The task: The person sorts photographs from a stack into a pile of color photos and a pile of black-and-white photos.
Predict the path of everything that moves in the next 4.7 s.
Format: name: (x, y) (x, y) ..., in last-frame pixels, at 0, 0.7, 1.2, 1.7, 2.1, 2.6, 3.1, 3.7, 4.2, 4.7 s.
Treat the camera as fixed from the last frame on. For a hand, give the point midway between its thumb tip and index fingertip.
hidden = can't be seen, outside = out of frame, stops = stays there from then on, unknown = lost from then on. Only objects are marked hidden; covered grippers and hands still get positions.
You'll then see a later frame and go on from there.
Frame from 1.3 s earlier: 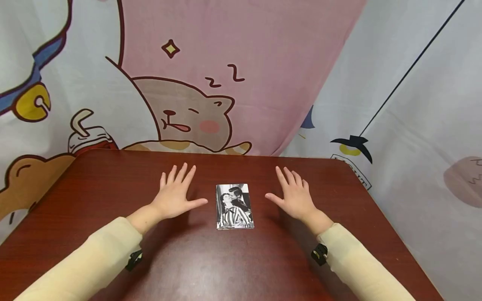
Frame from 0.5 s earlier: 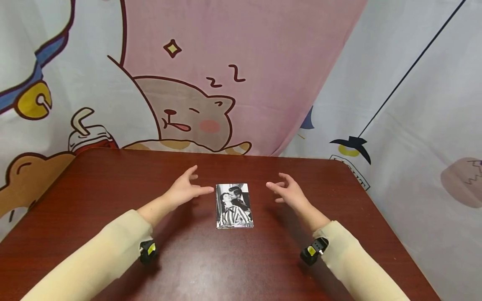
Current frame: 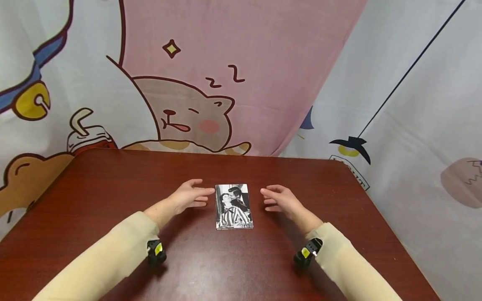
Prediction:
black-and-white photo of a kissing couple: (233, 206) (233, 206) (233, 206) (233, 206) (233, 206) (235, 203) (236, 197) (236, 193) (230, 191) (219, 189)
left hand: (212, 185) (222, 197) (223, 197) (223, 195) (224, 194) (224, 194) (224, 189) (227, 192) (220, 190) (209, 187)
right hand: (269, 190) (258, 195) (259, 192) (259, 190) (258, 191) (257, 190) (258, 190) (254, 192) (249, 191) (239, 187)

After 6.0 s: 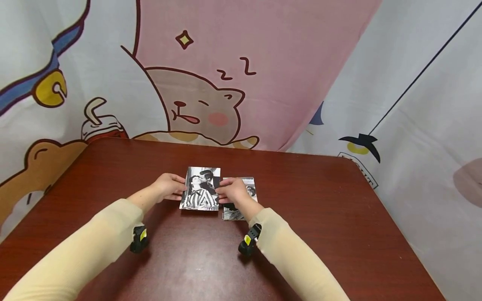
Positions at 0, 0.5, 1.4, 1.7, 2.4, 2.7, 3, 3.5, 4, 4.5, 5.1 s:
black-and-white photo of two dark-haired people: (240, 202) (240, 202) (240, 202) (240, 202) (240, 202) (240, 202) (240, 202) (246, 196) (245, 191) stops
left hand: (192, 186) (189, 190) (209, 183) (221, 184) (226, 187) (229, 189) (229, 188) (229, 187) (231, 184) (231, 183) (229, 180)
right hand: (222, 188) (219, 191) (236, 184) (246, 184) (262, 188) (262, 189) (262, 189) (263, 187) (260, 187) stops

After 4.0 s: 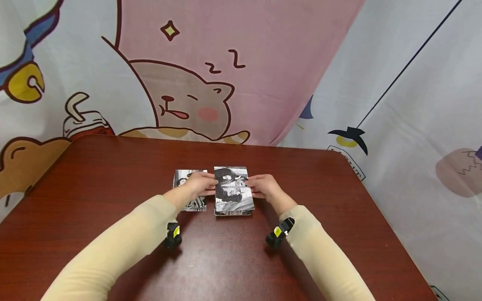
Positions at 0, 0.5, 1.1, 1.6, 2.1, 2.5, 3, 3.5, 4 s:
black-and-white photo of two dark-haired people: (233, 188) (232, 187) (231, 185) (224, 182) (213, 180) (204, 183) (195, 185) (191, 188) (191, 191)
left hand: (222, 180) (222, 179) (219, 176) (211, 174) (201, 173) (193, 174) (186, 175) (183, 182) (182, 177)
right hand: (251, 182) (250, 182) (248, 181) (241, 178) (232, 177) (224, 178) (217, 181) (213, 184) (219, 179)

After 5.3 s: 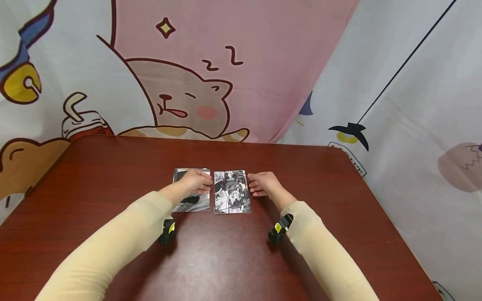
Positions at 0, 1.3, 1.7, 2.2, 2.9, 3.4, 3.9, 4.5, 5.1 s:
black-and-white photo of a busy scene: (232, 191) (232, 190) (234, 187) (232, 182) (229, 180) (224, 180) (215, 180) (203, 184) (194, 189)
left hand: (217, 181) (220, 181) (222, 178) (222, 175) (219, 173) (213, 172) (204, 173) (192, 177) (185, 181)
right hand: (254, 178) (253, 175) (252, 178) (251, 174) (249, 174) (243, 173) (235, 174) (225, 178) (217, 183)

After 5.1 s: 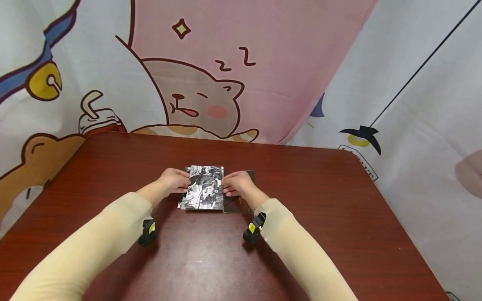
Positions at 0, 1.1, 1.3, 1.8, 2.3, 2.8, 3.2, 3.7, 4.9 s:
color photo of an orange sunset: (240, 195) (240, 195) (240, 195) (240, 195) (240, 195) (240, 195) (243, 188) (246, 184) (243, 178)
left hand: (196, 179) (200, 174) (209, 174) (225, 177) (229, 180) (230, 179) (228, 177) (232, 177) (233, 174)
right hand: (226, 182) (235, 176) (243, 176) (260, 179) (262, 180) (263, 179) (263, 178) (264, 178) (263, 174)

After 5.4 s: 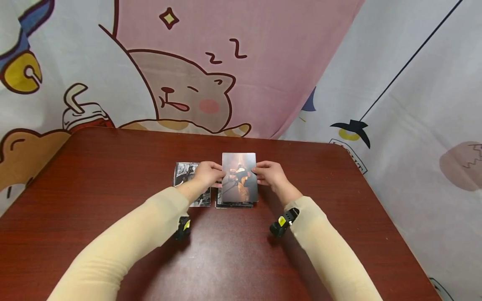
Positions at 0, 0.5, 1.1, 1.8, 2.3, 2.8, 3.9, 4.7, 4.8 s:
color photo of an orange sunset: (240, 177) (248, 177) (258, 178) (271, 180) (276, 183) stops
left hand: (230, 172) (238, 170) (248, 171) (259, 172) (265, 177) (267, 180) (235, 163) (223, 172) (223, 172)
right hand: (259, 168) (266, 169) (277, 171) (288, 173) (294, 176) (296, 178) (278, 175) (257, 176) (257, 176)

